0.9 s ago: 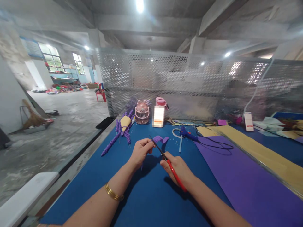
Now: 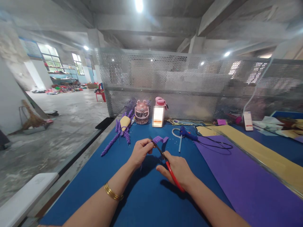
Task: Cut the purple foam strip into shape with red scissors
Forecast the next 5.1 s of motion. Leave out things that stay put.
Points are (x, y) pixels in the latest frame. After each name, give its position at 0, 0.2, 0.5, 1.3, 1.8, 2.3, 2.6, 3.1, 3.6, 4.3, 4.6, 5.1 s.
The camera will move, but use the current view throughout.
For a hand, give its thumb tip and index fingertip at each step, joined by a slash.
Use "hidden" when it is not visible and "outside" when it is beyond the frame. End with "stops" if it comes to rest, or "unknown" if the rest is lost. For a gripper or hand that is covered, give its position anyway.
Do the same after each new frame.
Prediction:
right hand: (158, 165)/(163, 160) (159, 161)/(163, 160) (158, 161)/(163, 161) (164, 157)/(164, 167) (159, 165)/(161, 165) (161, 163)/(161, 166) (160, 161)/(160, 165) (156, 171)/(159, 164) (155, 168)/(160, 164) (157, 161)/(161, 165) stops

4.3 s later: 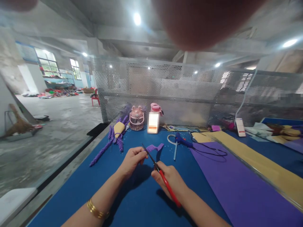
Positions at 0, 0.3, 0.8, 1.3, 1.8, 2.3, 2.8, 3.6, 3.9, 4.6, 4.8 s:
left hand: (147, 152)/(146, 159) (147, 152)/(146, 159) (147, 151)/(146, 159) (148, 151)/(145, 159) (147, 151)/(145, 159) (147, 151)/(145, 159) (144, 147)/(144, 153) (146, 150)/(143, 156) stops
right hand: (149, 171)/(155, 175) (150, 170)/(155, 175) (151, 169)/(155, 176) (155, 167)/(156, 179) (157, 172)/(153, 178) (154, 176)/(154, 177) (149, 182)/(154, 172) (150, 179)/(156, 169) (149, 180)/(157, 168) (150, 172)/(158, 170) (151, 171)/(158, 170)

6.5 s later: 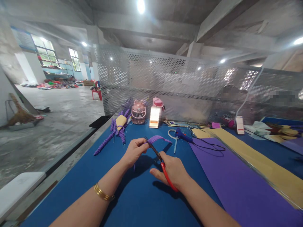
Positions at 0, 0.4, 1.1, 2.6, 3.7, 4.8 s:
right hand: (151, 169)/(158, 160) (154, 161)/(158, 164) (158, 157)/(159, 168) (159, 156)/(159, 168) (160, 160)/(157, 169) (151, 169)/(157, 159)

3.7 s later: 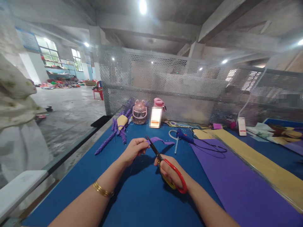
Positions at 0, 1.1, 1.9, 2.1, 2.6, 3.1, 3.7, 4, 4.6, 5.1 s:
right hand: (160, 160)/(158, 169) (152, 169)/(158, 160) (152, 168)/(158, 161) (153, 165)/(159, 161) (153, 164)/(159, 161) (154, 162)/(159, 162) stops

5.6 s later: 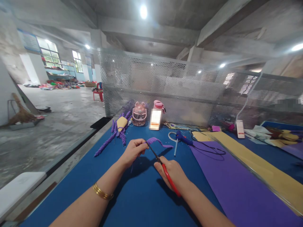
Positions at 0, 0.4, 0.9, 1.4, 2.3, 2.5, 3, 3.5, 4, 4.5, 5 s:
right hand: (155, 162)/(158, 167) (157, 160)/(161, 171) (154, 168)/(158, 171) (152, 170)/(157, 170) (157, 161)/(159, 172) stops

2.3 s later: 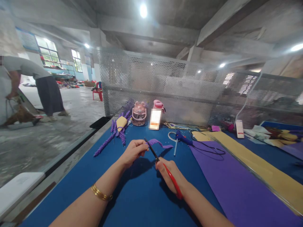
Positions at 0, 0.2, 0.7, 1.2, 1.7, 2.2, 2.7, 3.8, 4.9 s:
purple foam strip: (153, 141) (153, 141) (153, 141) (153, 141) (153, 142) (153, 142) (152, 142) (150, 136) (151, 138)
left hand: (149, 145)/(147, 151) (149, 145)/(147, 152) (149, 145)/(147, 151) (149, 145)/(147, 151) (149, 145)/(146, 151) (148, 145)/(146, 151) (148, 145)/(146, 151) (146, 140)/(145, 146) (148, 143)/(146, 148)
right hand: (157, 161)/(159, 172) (157, 161)/(158, 172) (156, 161)/(159, 172) (156, 161)/(158, 172) (157, 160)/(158, 172) (157, 161)/(158, 172) (157, 162)/(157, 172) (154, 170)/(156, 170) (151, 171)/(158, 162)

